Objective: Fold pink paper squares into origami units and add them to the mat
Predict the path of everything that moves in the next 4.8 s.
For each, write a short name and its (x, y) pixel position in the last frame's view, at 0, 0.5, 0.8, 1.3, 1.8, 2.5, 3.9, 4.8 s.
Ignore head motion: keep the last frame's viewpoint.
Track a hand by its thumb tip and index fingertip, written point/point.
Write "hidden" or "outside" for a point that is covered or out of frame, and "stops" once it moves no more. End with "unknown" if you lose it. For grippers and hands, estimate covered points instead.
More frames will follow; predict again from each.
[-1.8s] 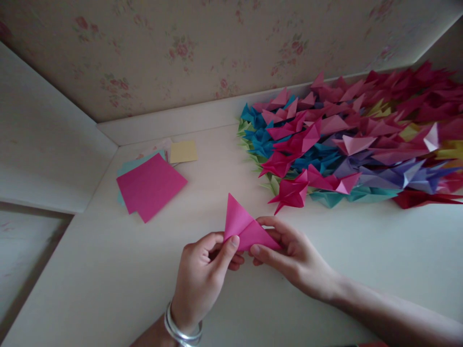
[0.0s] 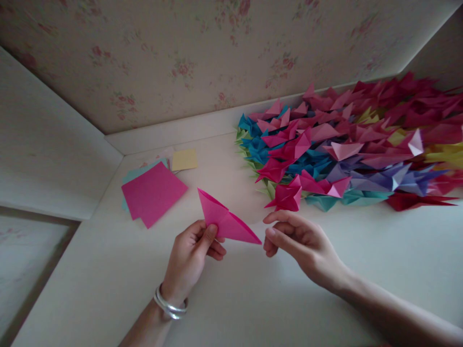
folded pink origami paper: (224, 220) (258, 264) (257, 264) (257, 259) (251, 266) (253, 254) (263, 258) (257, 258)
left hand: (220, 224)/(220, 237) (245, 253)/(246, 263) (244, 253)/(243, 265) (238, 243)/(240, 246) (237, 238)/(241, 249) (235, 236)/(238, 247) (248, 248)/(249, 238) (239, 243)/(239, 233)
right hand: (266, 230)/(264, 226) (266, 253)/(254, 243) (268, 247)/(256, 245) (267, 253)/(254, 251) (259, 268)/(250, 252) (264, 246)/(256, 242) (261, 252)/(256, 218) (254, 233)/(250, 236)

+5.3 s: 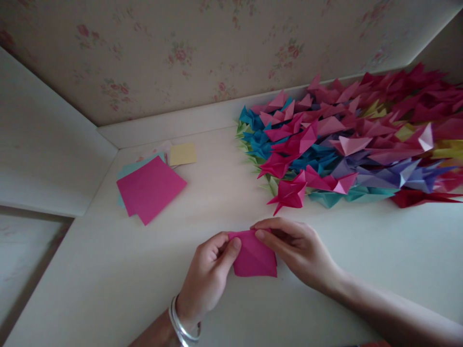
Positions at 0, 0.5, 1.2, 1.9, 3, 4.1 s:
folded pink origami paper: (254, 254) (249, 257) (253, 279) (249, 253) (248, 241) (241, 245)
left hand: (243, 238)/(245, 255) (237, 236)/(244, 236) (245, 248)/(249, 257) (230, 238)/(232, 222) (246, 259)/(247, 236) (248, 250)/(252, 263)
right hand: (258, 234)/(252, 234) (255, 237)/(251, 241) (247, 253)/(251, 267) (258, 230)/(260, 250) (260, 248)/(252, 238) (254, 249)/(252, 257)

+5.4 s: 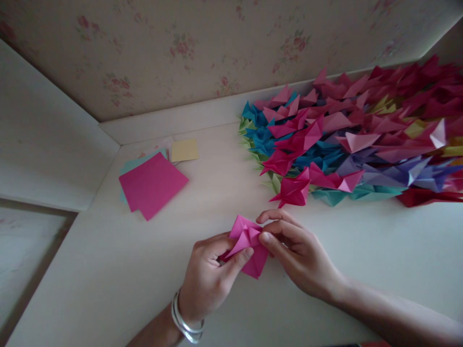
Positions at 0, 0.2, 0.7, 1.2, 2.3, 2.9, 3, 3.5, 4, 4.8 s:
folded pink origami paper: (247, 245) (247, 240) (244, 240) (243, 243) (252, 255) (257, 259) (259, 259) (261, 256) (252, 281) (246, 278)
left hand: (251, 248)/(250, 259) (248, 249)/(255, 255) (250, 247)/(255, 246) (251, 249)/(257, 249) (250, 246)/(247, 222) (253, 246)/(264, 245) (252, 247)/(264, 241) (253, 256)/(252, 229) (242, 239)/(244, 251) (240, 235)/(240, 245)
right hand: (261, 233)/(261, 245) (262, 233)/(260, 245) (259, 235)/(255, 247) (259, 239)/(254, 248) (258, 234)/(255, 235) (258, 232)/(257, 233) (259, 230)/(258, 230) (261, 228)/(264, 227) (246, 257)/(245, 240) (253, 252)/(243, 244)

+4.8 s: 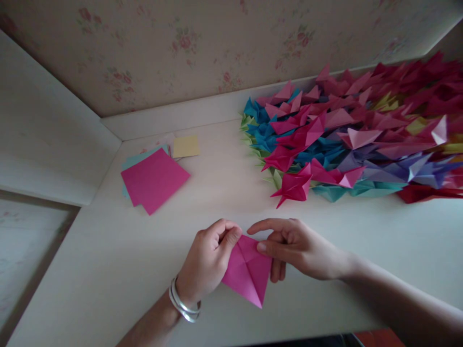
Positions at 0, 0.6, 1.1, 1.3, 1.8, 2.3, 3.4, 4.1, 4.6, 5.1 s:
folded pink origami paper: (248, 269) (248, 266) (252, 245) (252, 247) (257, 253) (254, 261) (254, 261) (259, 266) (256, 250) (253, 234)
left hand: (242, 228)/(242, 238) (242, 228)/(245, 236) (252, 244)/(255, 251) (253, 247)/(258, 264) (249, 250)/(262, 253) (252, 251)/(260, 243) (245, 256)/(264, 247) (250, 261)/(262, 264) (241, 250)/(261, 251) (245, 252)/(259, 231)
right hand: (255, 244)/(245, 237) (266, 247)/(246, 243) (265, 239)/(257, 249) (263, 238)/(260, 256) (275, 241)/(264, 243) (263, 243)/(257, 246) (273, 246)/(256, 248) (278, 255)/(266, 259) (257, 246)/(254, 220) (255, 240)/(252, 215)

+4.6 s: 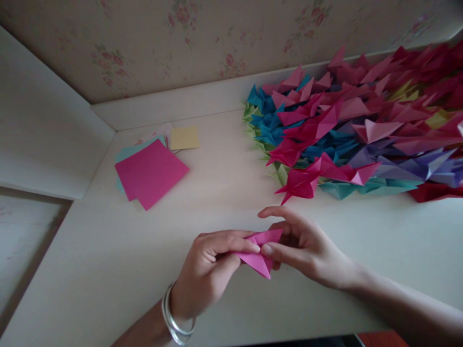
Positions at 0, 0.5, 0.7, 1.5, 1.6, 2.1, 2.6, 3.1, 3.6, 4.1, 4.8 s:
folded pink origami paper: (260, 252) (257, 234) (257, 229) (259, 237) (260, 241) (264, 262) (247, 226) (258, 232) (258, 233) (256, 239) (266, 247)
left hand: (245, 251)/(268, 255) (249, 253)/(264, 232) (248, 240)/(251, 221) (249, 242)/(251, 247) (250, 244)/(252, 253) (259, 249)/(256, 273) (239, 225)/(244, 227) (258, 242)/(263, 216) (259, 240)/(254, 212) (248, 231)/(260, 211) (257, 236)/(265, 233)
right hand: (263, 248)/(258, 218) (260, 241)/(255, 213) (258, 240)/(261, 230) (253, 251)/(255, 252) (253, 256)/(256, 254) (262, 236)/(280, 258) (270, 228)/(267, 230) (260, 231)/(256, 230) (264, 232)/(257, 238) (265, 237)/(257, 232) (272, 241)/(259, 236)

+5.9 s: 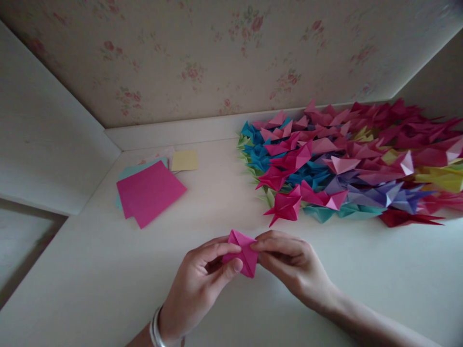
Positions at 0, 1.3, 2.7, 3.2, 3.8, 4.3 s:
folded pink origami paper: (243, 253) (251, 258) (241, 282) (242, 278) (254, 272) (249, 259)
left hand: (243, 262)/(246, 254) (237, 260)/(247, 236) (241, 255)/(246, 264) (242, 255)/(249, 261) (242, 263)/(247, 243) (235, 264)/(247, 256)
right hand: (257, 252)/(247, 255) (257, 260)/(258, 248) (241, 264)/(244, 281) (241, 271)/(244, 271) (245, 267)/(254, 263) (260, 244)/(251, 257)

